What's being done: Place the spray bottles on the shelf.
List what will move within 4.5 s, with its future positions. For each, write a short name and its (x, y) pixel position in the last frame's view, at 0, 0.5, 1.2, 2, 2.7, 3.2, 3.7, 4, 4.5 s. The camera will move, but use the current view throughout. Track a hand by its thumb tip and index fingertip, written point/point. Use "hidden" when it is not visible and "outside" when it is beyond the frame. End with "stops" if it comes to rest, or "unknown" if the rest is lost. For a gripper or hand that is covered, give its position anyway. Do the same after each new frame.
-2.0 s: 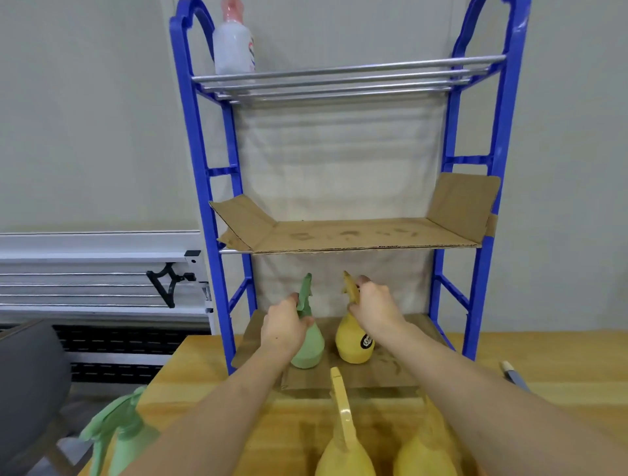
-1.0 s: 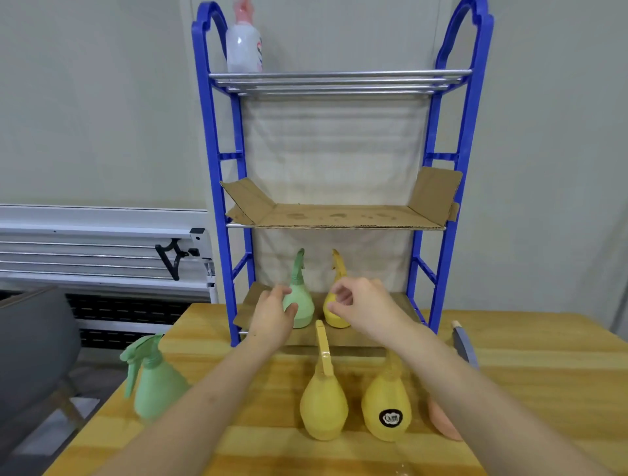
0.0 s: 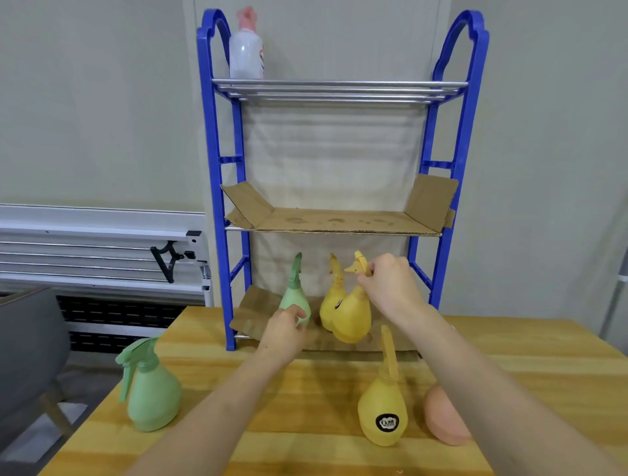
yellow spray bottle: (352, 308) (374, 306) stops
yellow spray bottle: (383, 400) (383, 400) (383, 400) (383, 400) (382, 387) (332, 237) (290, 178) (290, 192) (290, 190)
pink spray bottle with gray nozzle: (446, 408) (446, 408) (446, 408) (446, 408) (444, 393) (411, 248) (337, 180) (327, 192) (324, 191)
left hand: (298, 323)/(302, 312) (312, 318)/(318, 313) (310, 322)/(316, 315) (390, 393)/(366, 360) (400, 411)/(366, 362) (356, 263)/(320, 223) (305, 187)/(279, 167) (301, 200)/(277, 180) (291, 191)/(270, 173)
right hand: (364, 277)/(375, 288) (378, 272)/(385, 277) (379, 276)/(385, 278) (448, 336)/(449, 321) (429, 410)/(441, 377) (388, 270)/(417, 228) (324, 183)/(341, 164) (315, 195)/(335, 181) (325, 194)/(341, 179)

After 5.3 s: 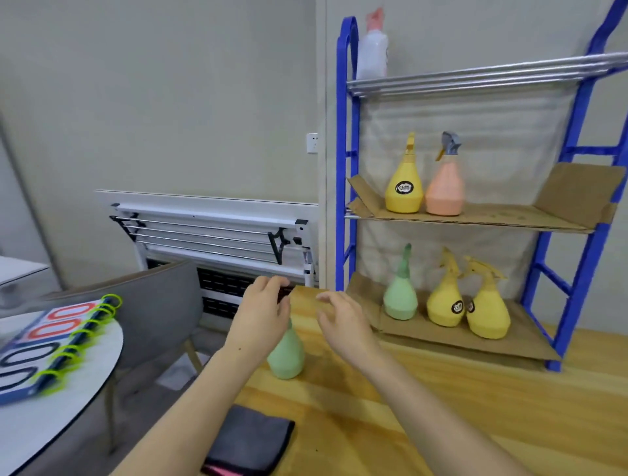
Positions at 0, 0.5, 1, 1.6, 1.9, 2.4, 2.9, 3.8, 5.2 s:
pink spray bottle with gray nozzle: (446, 184) (446, 184) (446, 184) (446, 184) (446, 184) (453, 184) (448, 184) (461, 185) (467, 182)
green spray bottle: (286, 348) (283, 350) (309, 363) (467, 254) (520, 181) (511, 184) stops
left hand: (285, 299)/(287, 284) (271, 321)/(273, 317) (290, 316)/(294, 312) (421, 210)/(417, 202) (450, 189)/(448, 192) (460, 174)/(443, 158) (451, 198)/(433, 166) (466, 202)/(443, 173) (425, 180)/(403, 160)
right hand: (320, 313)/(317, 301) (277, 328)/(278, 321) (308, 339)/(307, 338) (465, 214)/(466, 217) (518, 132)/(524, 137) (508, 148)/(523, 150) (489, 188)/(513, 176) (494, 199)/(515, 185) (498, 200)/(518, 187)

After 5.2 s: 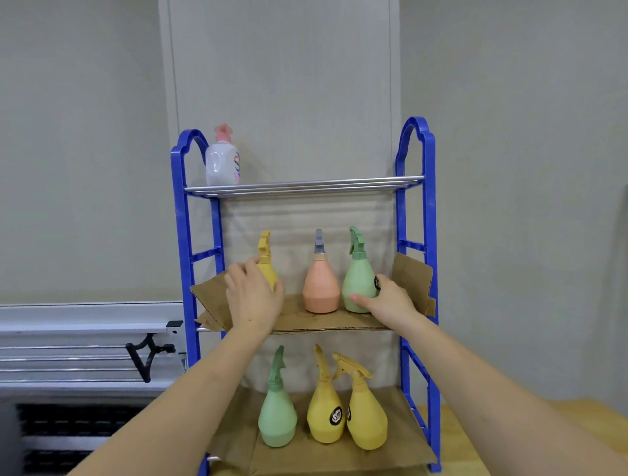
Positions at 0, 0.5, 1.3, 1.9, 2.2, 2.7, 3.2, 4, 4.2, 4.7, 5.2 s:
yellow spray bottle: (366, 410) (366, 410) (366, 410) (366, 410) (366, 410) (366, 410) (366, 410) (364, 403) (365, 398) (368, 395) (369, 395)
yellow spray bottle: (266, 276) (277, 281) (283, 279) stops
left hand: (280, 282)/(256, 262) (290, 299)/(267, 284) (296, 297)/(271, 279) (294, 298)/(272, 282) (294, 298)/(271, 279) (291, 303)/(277, 281) (309, 372)/(312, 352) (344, 414)/(314, 389) (340, 410)/(315, 387) stops
right hand: (350, 296)/(367, 280) (353, 295)/(368, 278) (353, 294)/(368, 277) (348, 295)/(370, 283) (349, 296)/(369, 283) (364, 294)/(366, 279) (374, 366)/(367, 357) (358, 407)/(370, 386) (356, 404)/(372, 385) (356, 413)/(379, 386) (357, 411)/(380, 386)

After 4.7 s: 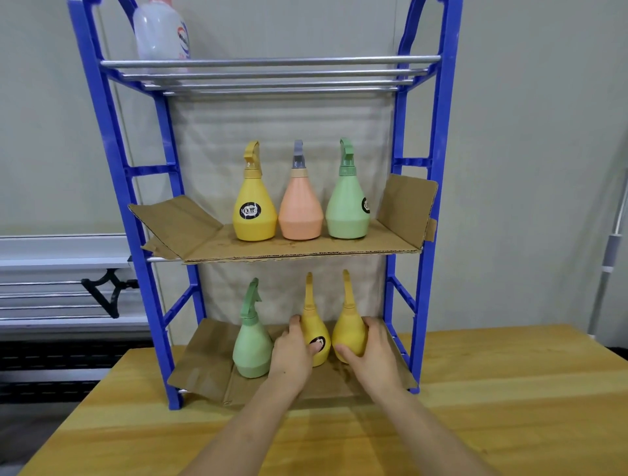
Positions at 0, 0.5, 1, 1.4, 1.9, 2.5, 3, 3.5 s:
green spray bottle: (252, 339) (252, 339) (252, 339) (253, 338) (267, 330) stops
left hand: (319, 340)/(297, 316) (320, 337)/(297, 316) (298, 347)/(287, 335) (262, 366)/(226, 338) (274, 355)/(252, 335) (281, 355)/(251, 327) (281, 355)/(251, 327) (276, 355)/(251, 331)

